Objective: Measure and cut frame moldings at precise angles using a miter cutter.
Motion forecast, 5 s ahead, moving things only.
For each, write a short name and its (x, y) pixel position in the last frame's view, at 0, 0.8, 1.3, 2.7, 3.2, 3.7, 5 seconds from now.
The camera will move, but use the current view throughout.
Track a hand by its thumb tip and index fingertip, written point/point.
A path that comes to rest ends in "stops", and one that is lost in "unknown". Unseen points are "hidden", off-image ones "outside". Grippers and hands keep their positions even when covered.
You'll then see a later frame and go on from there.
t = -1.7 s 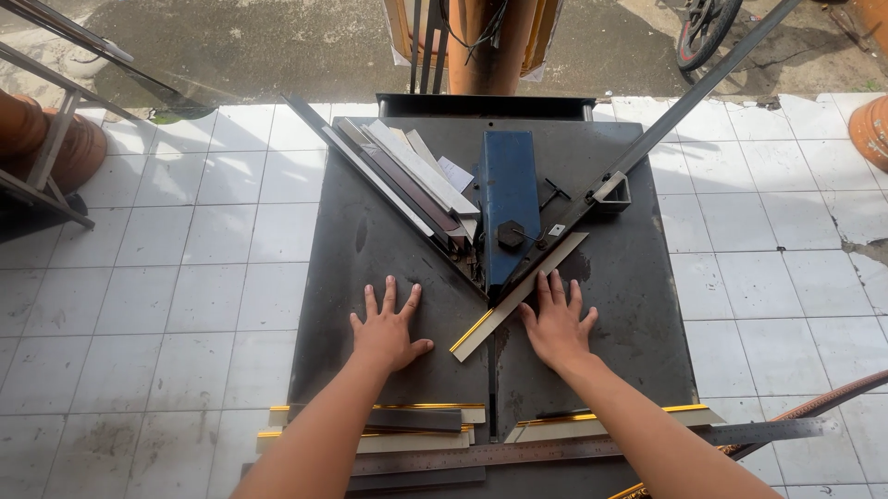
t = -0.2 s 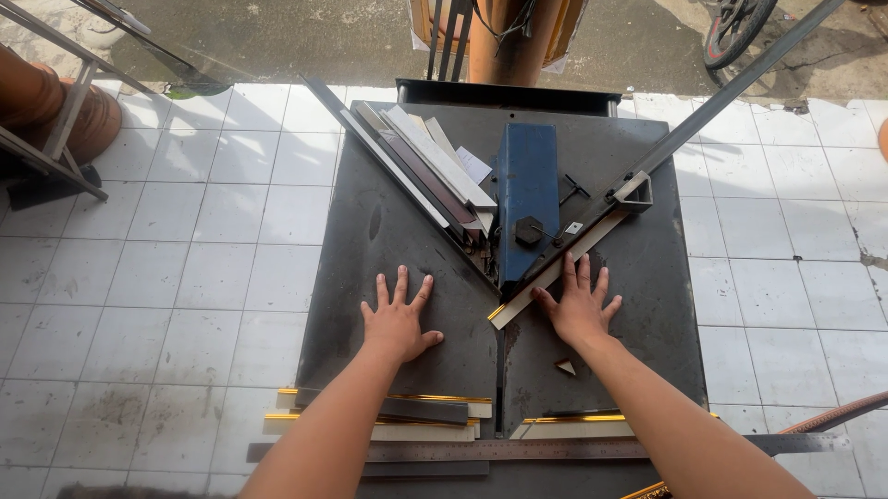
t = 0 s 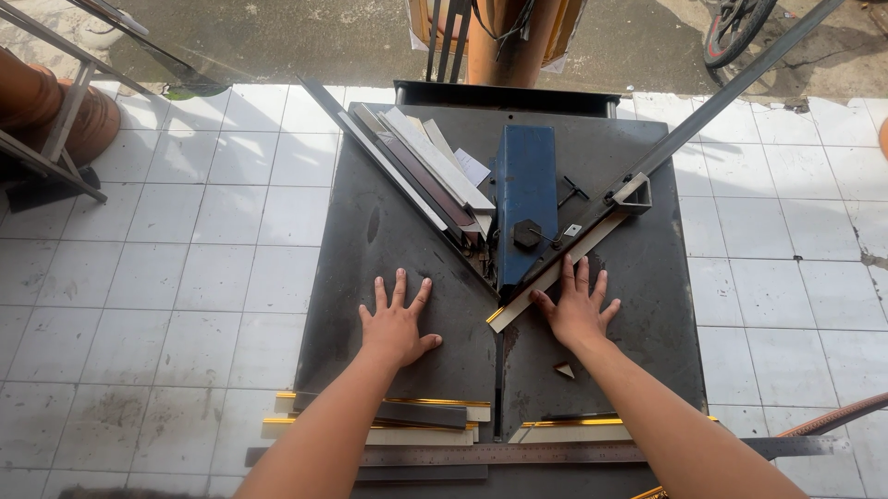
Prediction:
long grey molding with gold edge: (555, 272) (555, 238) (562, 260) (560, 269) (560, 269) (560, 269) (572, 265)
small triangular molding offcut: (565, 370) (565, 370) (565, 370) (628, 335) (738, 370) (772, 324) hidden
small triangular molding offcut: hidden (497, 299) (497, 299) (696, 378) outside outside hidden
left hand: (439, 339)/(427, 281) (442, 297)/(430, 244) (442, 329)/(429, 272) (617, 369)/(591, 363) (820, 379)/(779, 355) (782, 380)/(752, 309) (595, 349)/(578, 358)
right hand: (535, 290)/(568, 258) (536, 251)/(566, 222) (536, 282)/(568, 250) (633, 327)/(621, 322) (773, 357)/(750, 357) (795, 314)/(776, 305) (590, 290)/(578, 273)

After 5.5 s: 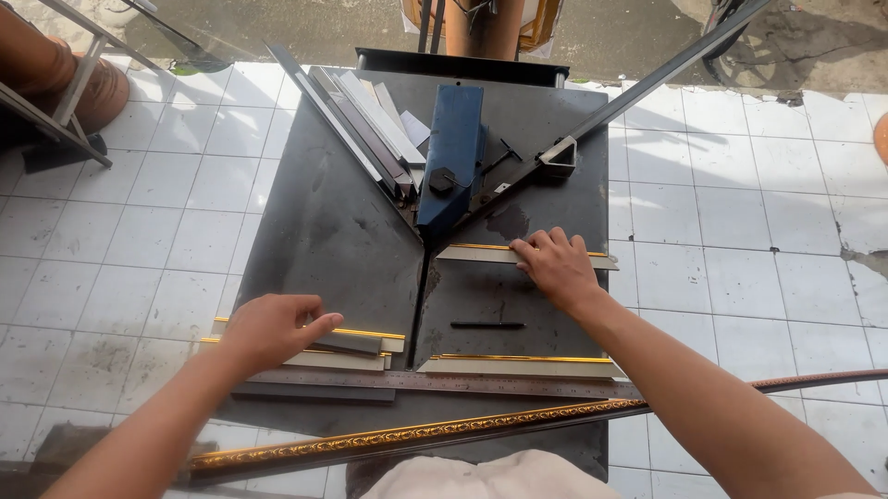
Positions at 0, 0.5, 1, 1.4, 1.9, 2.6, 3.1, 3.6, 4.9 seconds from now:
long grey molding with gold edge: (522, 256) (500, 343) stops
long grey molding with gold edge: (354, 337) (354, 337) (354, 337) (331, 344) (294, 323) (327, 251) (345, 210) (359, 189) (362, 188)
short grey molding with gold edge and dark back: (333, 342) (333, 342) (289, 337) (284, 345) (267, 364) (260, 356) (272, 336) stops
left hand: (333, 315)/(319, 334) (311, 326)/(318, 326) (309, 353)/(329, 327) (313, 362)/(321, 344) (310, 376)/(314, 346) (332, 330)/(339, 296) (370, 276)/(376, 232) (382, 272)/(382, 208) (380, 266)/(376, 201)
right hand: (520, 260)/(516, 246) (498, 349)/(494, 334) (458, 329)/(461, 315) (385, 348)/(382, 328) (386, 330)/(392, 331) (453, 291)/(476, 255) (459, 296)/(515, 244) (460, 299)/(519, 243) (460, 291)/(519, 236)

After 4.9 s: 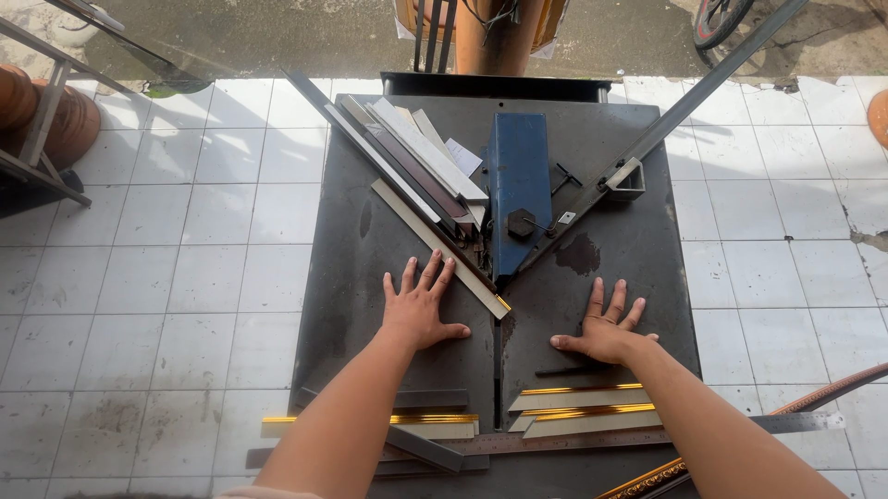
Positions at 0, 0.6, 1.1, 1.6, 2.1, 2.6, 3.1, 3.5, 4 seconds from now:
long grey molding with gold edge: (440, 249) (439, 214) (437, 252) (415, 283) (462, 347) (487, 325) (536, 286) (551, 265) (551, 262)
small triangular molding offcut: hidden (511, 299) (511, 299) (524, 357) (577, 387) hidden hidden hidden hidden
left hand: (470, 335)/(452, 260) (463, 285)/(455, 227) (457, 321)/(453, 266) (446, 340)/(436, 292) (483, 336)/(470, 310) (433, 333)/(421, 284) (419, 341)/(419, 283) stops
right hand: (549, 348)/(603, 281) (549, 309)/(599, 249) (552, 342)/(597, 286) (514, 333)/(518, 329) (545, 354)/(549, 355) (518, 346)/(526, 307) (518, 314)/(537, 288) (536, 288)/(554, 264) (527, 296)/(552, 257)

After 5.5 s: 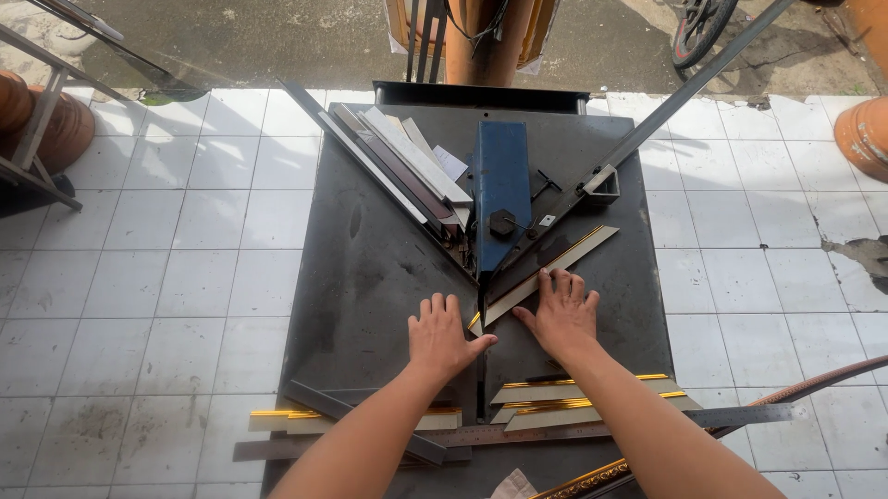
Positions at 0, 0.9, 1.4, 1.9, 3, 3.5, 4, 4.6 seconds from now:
long grey molding with gold edge: (549, 273) (572, 393) (581, 390) stops
short grey molding with gold edge and dark back: (354, 416) (354, 416) (354, 416) (354, 416) (354, 416) (354, 416) (354, 416) (357, 450)
small triangular molding offcut: hidden (562, 374) (606, 340) (726, 369) hidden hidden hidden hidden
small triangular molding offcut: (476, 326) (489, 385) (606, 340) (722, 371) hidden hidden hidden hidden
left hand: (488, 340)/(454, 312) (493, 398)/(483, 379) (606, 350)/(598, 341) (766, 366)/(734, 351) (673, 327)/(664, 291) (678, 320)/(660, 304) (672, 229)/(645, 267) (347, 412)/(345, 450)
right hand: (517, 308)/(544, 275) (574, 378)/(574, 367) (610, 336)/(600, 332) (742, 351)/(730, 350) (657, 252)/(611, 260) (757, 243)/(719, 259) (712, 308)/(693, 255) (442, 392)/(442, 375)

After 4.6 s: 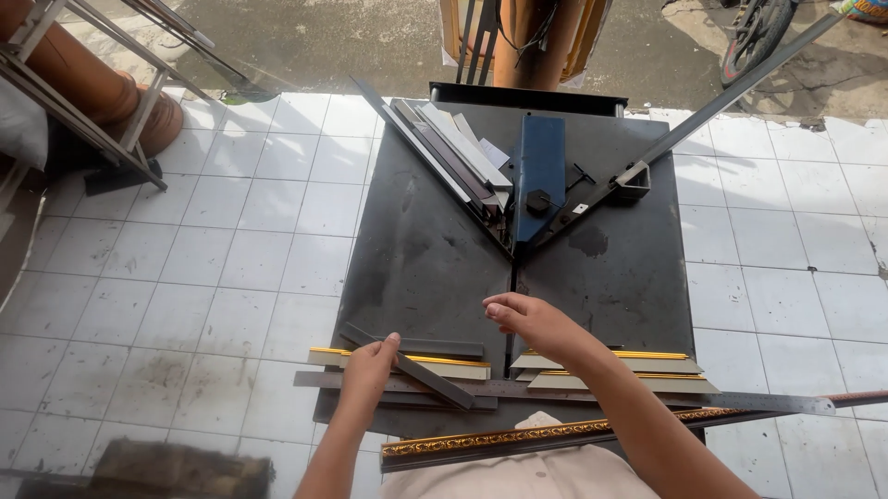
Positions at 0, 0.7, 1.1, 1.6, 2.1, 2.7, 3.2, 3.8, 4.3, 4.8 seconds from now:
short grey molding with gold edge and dark back: (408, 366) (418, 358) (421, 332) (440, 268) (466, 247) (480, 226) (479, 228) (480, 231) (482, 203) (479, 229)
left hand: (400, 339)/(396, 369) (435, 372)/(417, 395) (431, 354)/(411, 371) (457, 288)/(446, 273) (484, 300)/(485, 264) (493, 299)/(494, 248) (491, 303)/(495, 249) (490, 302)/(496, 253) (495, 269)/(499, 222) (491, 299)/(497, 250)
right hand: (487, 305)/(485, 304) (500, 320)/(494, 324) (504, 316)/(498, 324) (539, 300)/(544, 301) (556, 300)/(596, 267) (548, 306)/(595, 266) (546, 306)/(595, 267) (547, 307)/(594, 268) (549, 273)/(594, 236) (548, 304)/(593, 264)

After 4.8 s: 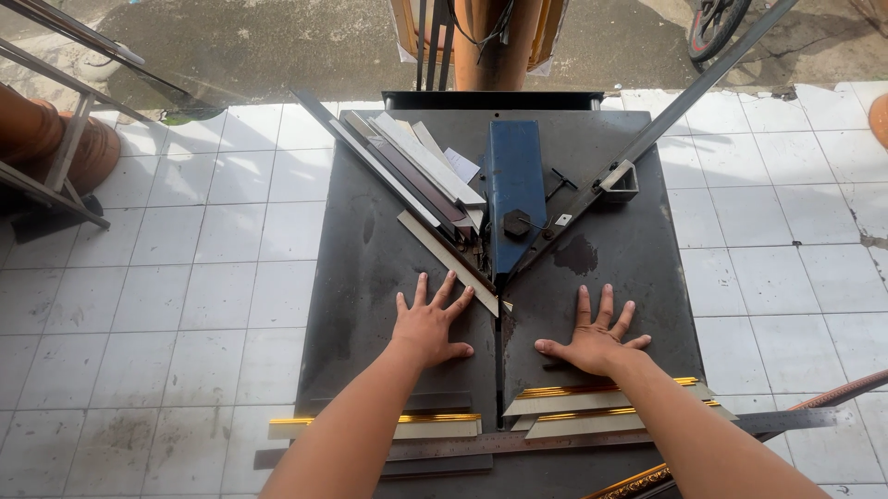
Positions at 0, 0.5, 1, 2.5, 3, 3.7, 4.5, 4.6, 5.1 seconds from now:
short grey molding with gold edge and dark back: (450, 262) (449, 266) (451, 266) (443, 266) (443, 266) (443, 266) (443, 266) (443, 266) (431, 301)
small triangular molding offcut: (508, 306) (508, 306) (508, 306) (528, 323) (775, 316) hidden hidden hidden hidden
left hand: (471, 352)/(472, 289) (470, 360)/(471, 293) (473, 357)/(473, 292) (475, 357)/(474, 313) (613, 408)/(611, 393) (753, 363)/(707, 306) (601, 317)/(574, 333) (541, 311)/(508, 333) (449, 324)/(460, 297)
right hand: (538, 342)/(583, 289) (538, 348)/(585, 293) (537, 347)/(584, 293) (522, 323)/(527, 323) (771, 312)/(747, 310) (725, 255)/(706, 259) (705, 274)/(694, 287) (688, 283)/(673, 316) (567, 353)/(560, 378)

